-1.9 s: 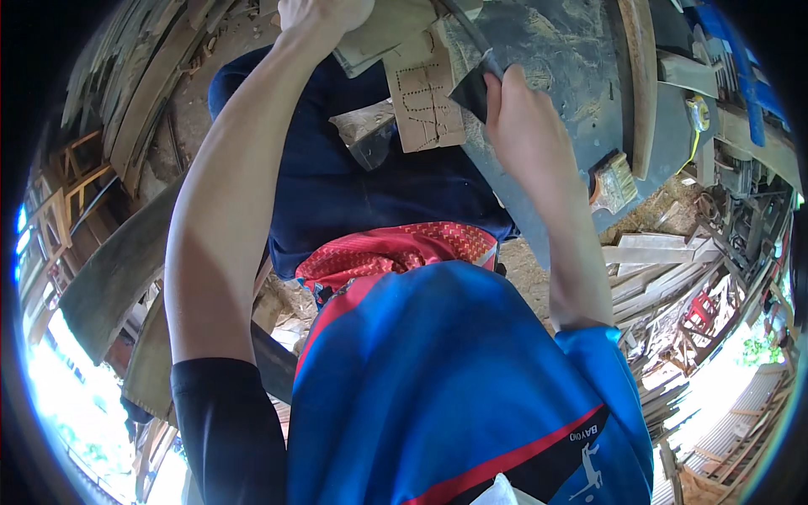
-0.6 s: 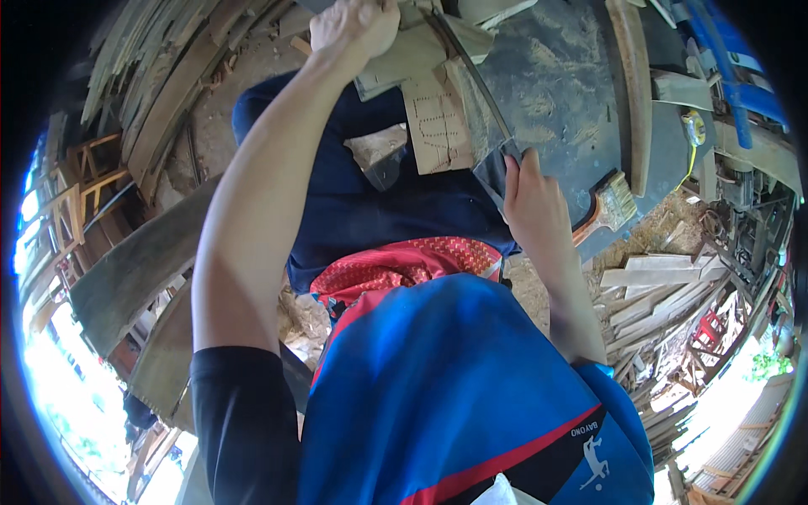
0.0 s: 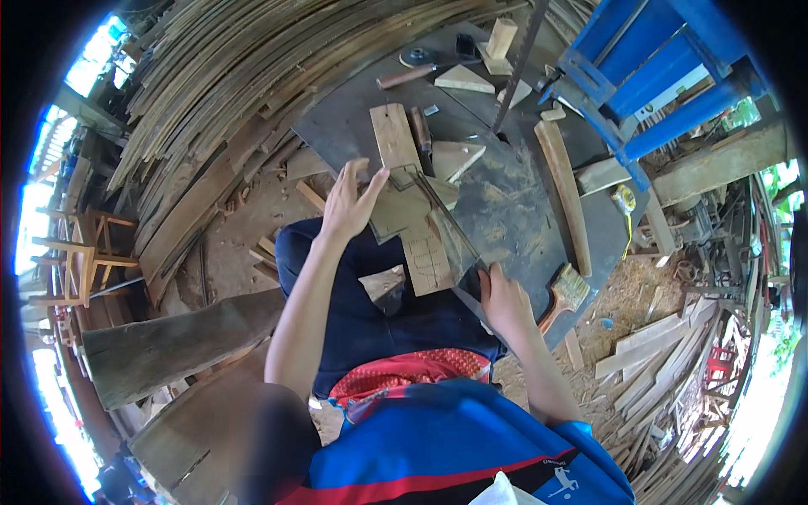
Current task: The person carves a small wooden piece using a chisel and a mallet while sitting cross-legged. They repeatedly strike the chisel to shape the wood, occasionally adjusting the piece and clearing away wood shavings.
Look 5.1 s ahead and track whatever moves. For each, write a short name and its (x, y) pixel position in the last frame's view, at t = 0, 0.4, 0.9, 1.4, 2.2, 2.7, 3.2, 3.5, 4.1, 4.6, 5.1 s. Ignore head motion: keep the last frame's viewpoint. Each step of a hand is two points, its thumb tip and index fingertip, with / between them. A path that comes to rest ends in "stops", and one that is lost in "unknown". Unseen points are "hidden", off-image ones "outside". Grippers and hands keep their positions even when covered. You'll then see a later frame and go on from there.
small shaped wooden piece: (407, 205) (413, 208) (410, 207) (411, 208) (418, 214) (421, 216) (421, 214) (421, 214) (421, 214) (419, 215) (414, 206)
long metal file with dark wrapped grip: (457, 230) (466, 236) (469, 222) (454, 204) (461, 211) (461, 209) (461, 208) (461, 209) (462, 208) (482, 237) (453, 225)
left hand: (380, 171)/(363, 162) (390, 190)/(378, 176) (406, 204)/(389, 183) (404, 204)/(389, 186) (416, 217)/(390, 190) (416, 218)/(393, 193) (416, 215)/(395, 192) (416, 216)/(395, 192) (416, 215)/(395, 192) (417, 226)/(396, 187) (407, 216)/(391, 179)
right hand: (483, 272)/(494, 275) (487, 284)/(503, 279) (489, 267)/(506, 269) (475, 245)/(492, 251) (478, 253)/(495, 260) (478, 253)/(497, 260) (479, 255)/(496, 264) (478, 254)/(495, 265) (479, 255)/(496, 262) (498, 283)/(512, 293) (473, 273)/(483, 280)

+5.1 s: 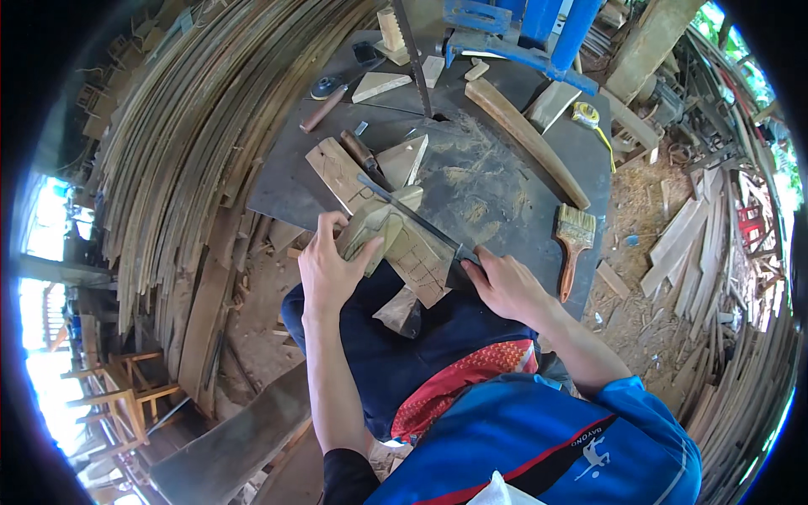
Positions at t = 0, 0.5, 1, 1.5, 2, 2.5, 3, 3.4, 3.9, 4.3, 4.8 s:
small shaped wooden piece: (379, 227) (384, 225) (391, 222) (391, 222) (397, 224) stops
long metal file with dark wrapped grip: (427, 226) (425, 234) (405, 214) (416, 221) (421, 224) (420, 220) (458, 195) (420, 223) (416, 217) (425, 224) (427, 223)
left hand: (377, 241)/(344, 214) (389, 231)/(359, 209) (392, 233)/(364, 214) (391, 234)/(363, 216) (400, 237)/(375, 220) (402, 236)/(380, 220) (400, 234)/(373, 211) (397, 233)/(368, 210) (399, 238)/(377, 221) (397, 234)/(370, 212) (399, 235)/(377, 214)
right hand: (468, 263)/(482, 265) (468, 271)/(482, 269) (447, 253)/(463, 253) (459, 260)/(474, 260) (462, 262)/(478, 263) (450, 257)/(467, 259) (478, 248)/(486, 248) (460, 264)/(475, 265) (452, 258)/(471, 261) (463, 261)/(483, 266) (458, 257)/(475, 260)

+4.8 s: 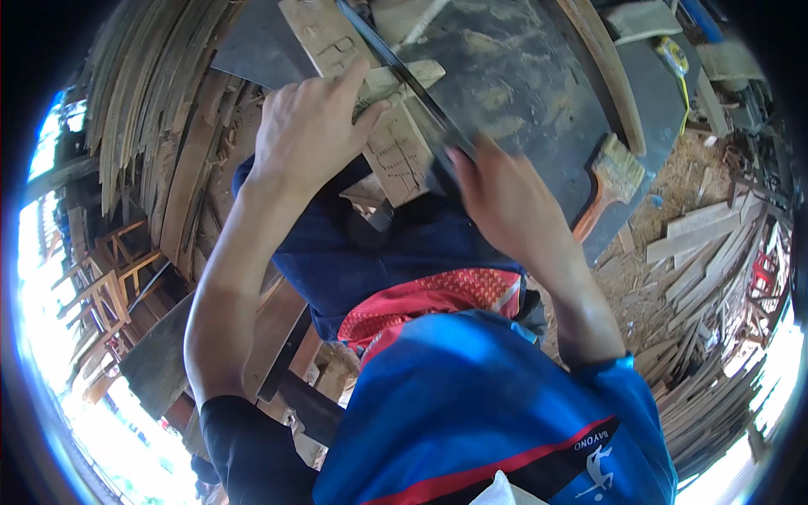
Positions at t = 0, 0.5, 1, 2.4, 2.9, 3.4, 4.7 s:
small shaped wooden piece: (383, 86) (378, 90) (361, 83) (353, 73) (379, 86) (372, 95) (370, 99)
long metal file with dark wrapped grip: (420, 95) (409, 89) (461, 130) (418, 103) (419, 52) (399, 36) (417, 88)
left hand: (378, 104)/(352, 74) (376, 90)/(348, 64) (371, 82)/(327, 42) (357, 72)/(323, 40) (400, 75)/(363, 44) (384, 75)/(357, 62) (323, 46)/(324, 85)
right hand: (454, 152)/(477, 162) (431, 136)/(447, 137) (498, 202)/(525, 215) (456, 159)/(476, 174) (440, 115)/(467, 128) (436, 99)/(459, 118) (464, 139)/(489, 148)

